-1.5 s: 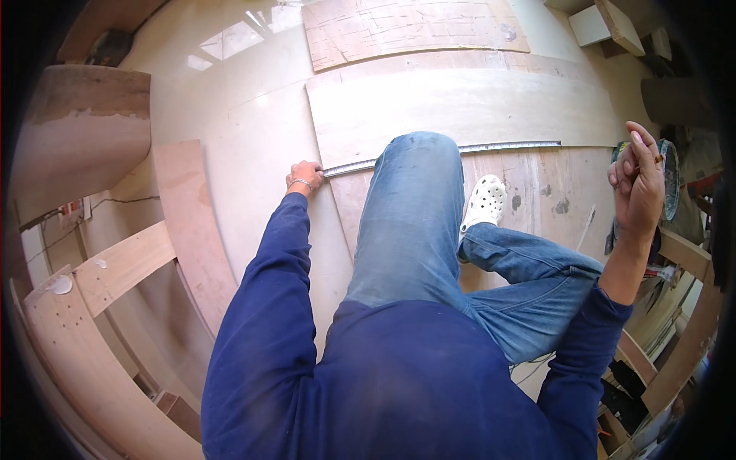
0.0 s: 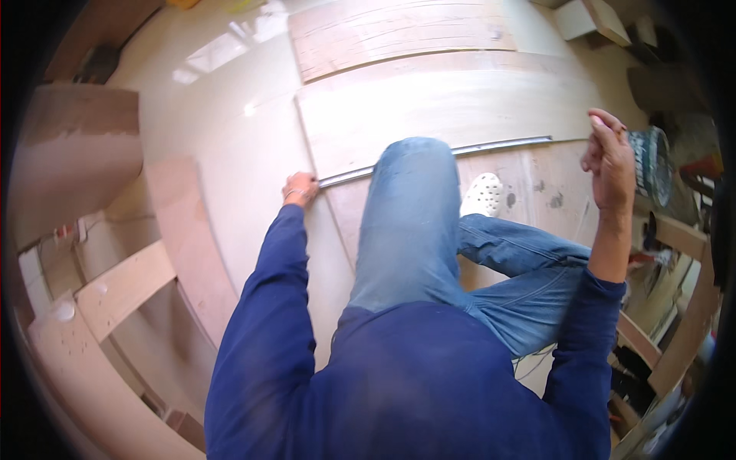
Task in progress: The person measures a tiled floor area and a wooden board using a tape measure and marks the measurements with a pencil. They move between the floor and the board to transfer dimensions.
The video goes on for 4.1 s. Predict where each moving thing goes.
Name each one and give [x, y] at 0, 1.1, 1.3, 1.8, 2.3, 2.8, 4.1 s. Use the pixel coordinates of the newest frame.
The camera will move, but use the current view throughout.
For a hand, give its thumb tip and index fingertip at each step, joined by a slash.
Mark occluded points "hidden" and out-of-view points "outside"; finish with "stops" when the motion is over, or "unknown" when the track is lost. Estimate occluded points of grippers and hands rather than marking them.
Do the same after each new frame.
tape measure: [315, 185] [294, 195] [283, 199] [284, 199] [281, 201] [284, 200] [290, 141]
yellow pencil: [609, 124] [551, 141] [544, 137] [544, 136] [544, 136] [545, 143] [554, 150]
left hand: [310, 186]/[311, 184] [295, 195]/[294, 193] [285, 199]/[283, 197] [286, 200]/[285, 197] [285, 201]/[283, 198] [284, 199]/[282, 197] [291, 142]/[291, 142]
right hand: [597, 117]/[587, 110] [559, 139]/[556, 142] [550, 133]/[545, 136] [549, 132]/[545, 135] [550, 133]/[547, 136] [554, 139]/[552, 143] [560, 146]/[555, 150]

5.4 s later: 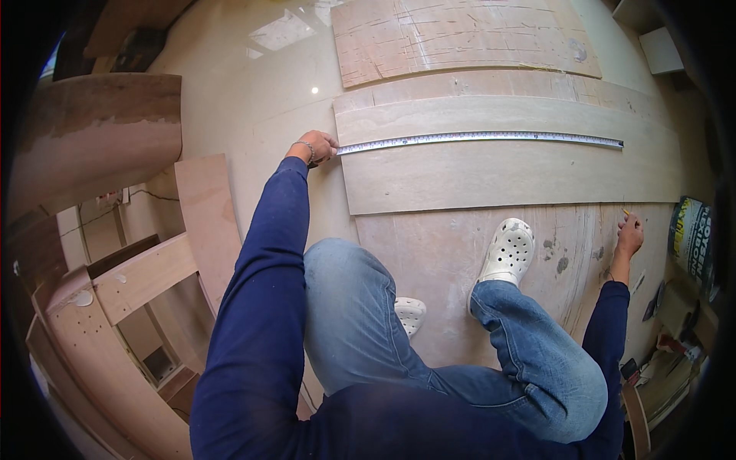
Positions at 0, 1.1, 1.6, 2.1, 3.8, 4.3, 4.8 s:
yellow pencil: [628, 215] [622, 206] [614, 197] [493, 238] [493, 239] [494, 239] hidden
right hand: [633, 212]/[628, 214] [628, 204]/[624, 206] [620, 195]/[614, 195] [502, 224]/[501, 234] stops

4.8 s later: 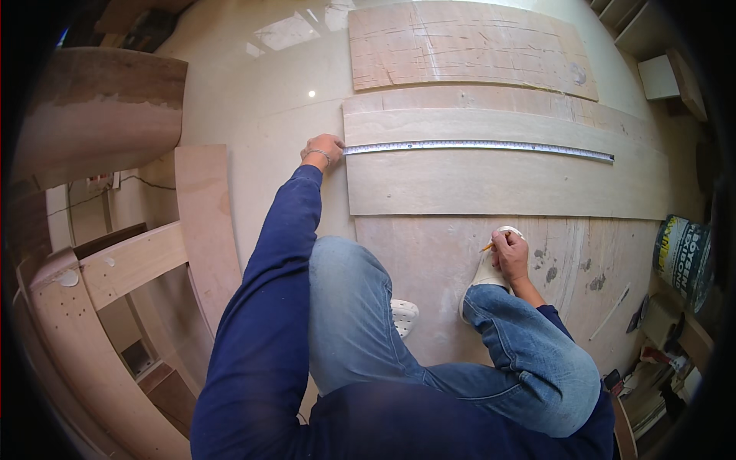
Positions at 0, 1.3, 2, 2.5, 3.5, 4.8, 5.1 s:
tape measure: [340, 151] [321, 148] [323, 151] [320, 152] [334, 181] [377, 269] [378, 269]
yellow pencil: hidden [568, 187] [615, 164] [613, 167] [598, 257] [657, 195] [656, 200]
left hand: [336, 152]/[342, 148] [322, 146]/[325, 147] [322, 152]/[324, 151] [320, 152]/[322, 152] [338, 168]/[335, 171] [374, 251]/[379, 258] [371, 250]/[375, 256]

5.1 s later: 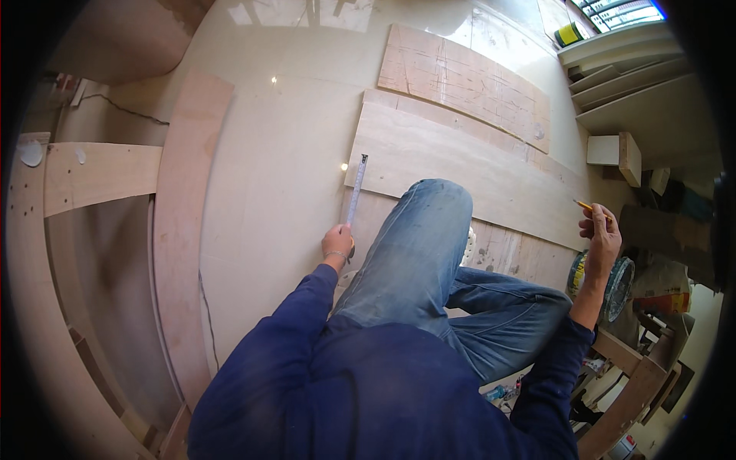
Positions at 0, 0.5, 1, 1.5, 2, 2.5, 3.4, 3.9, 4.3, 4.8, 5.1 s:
tape measure: [348, 243] [348, 233] [346, 235] [320, 222] [336, 167] [453, 169] [457, 171] [450, 166] [453, 168] [449, 168] [432, 147]
yellow pencil: [587, 206] [582, 207] [580, 203] [556, 197] hidden hidden [549, 199] [577, 216] [622, 247] hidden hidden
left hand: [347, 224]/[346, 231] [347, 216]/[346, 225] [345, 217]/[345, 225] [333, 217]/[328, 222] [350, 162]/[344, 170] [464, 138]/[465, 148] [472, 146]/[469, 159] [465, 138]/[462, 151] [469, 141]/[465, 154] [466, 146]/[461, 158] [447, 122]/[451, 133]
right hand: [599, 208]/[594, 204] [594, 206]/[589, 205] [591, 202]/[586, 202] [569, 192]/[563, 192] [530, 199]/[528, 194] [531, 180]/[528, 172] [543, 210]/[542, 206] [583, 210]/[579, 210] [628, 244]/[620, 241] [580, 172]/[572, 166] [536, 122]/[530, 117]

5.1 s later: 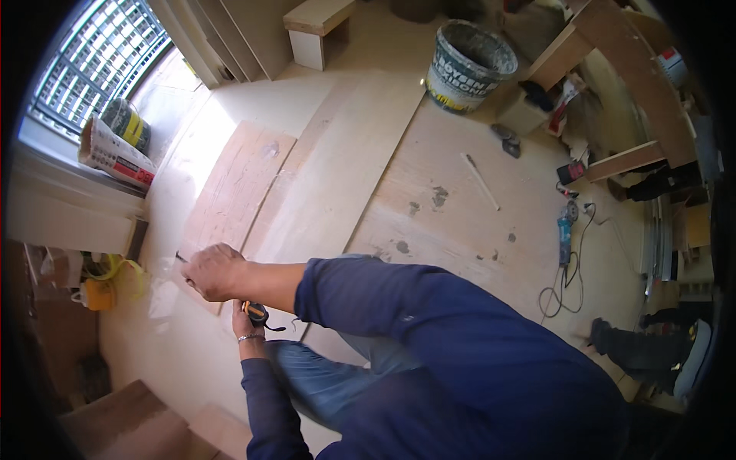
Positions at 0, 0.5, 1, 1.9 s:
tape measure: [255, 313] [274, 397] outside outside
left hand: [235, 297]/[246, 290] [270, 377]/[277, 381] outside outside
right hand: [201, 286]/[201, 284] [357, 268]/[355, 267] [547, 339]/[544, 338] [391, 278]/[392, 276]

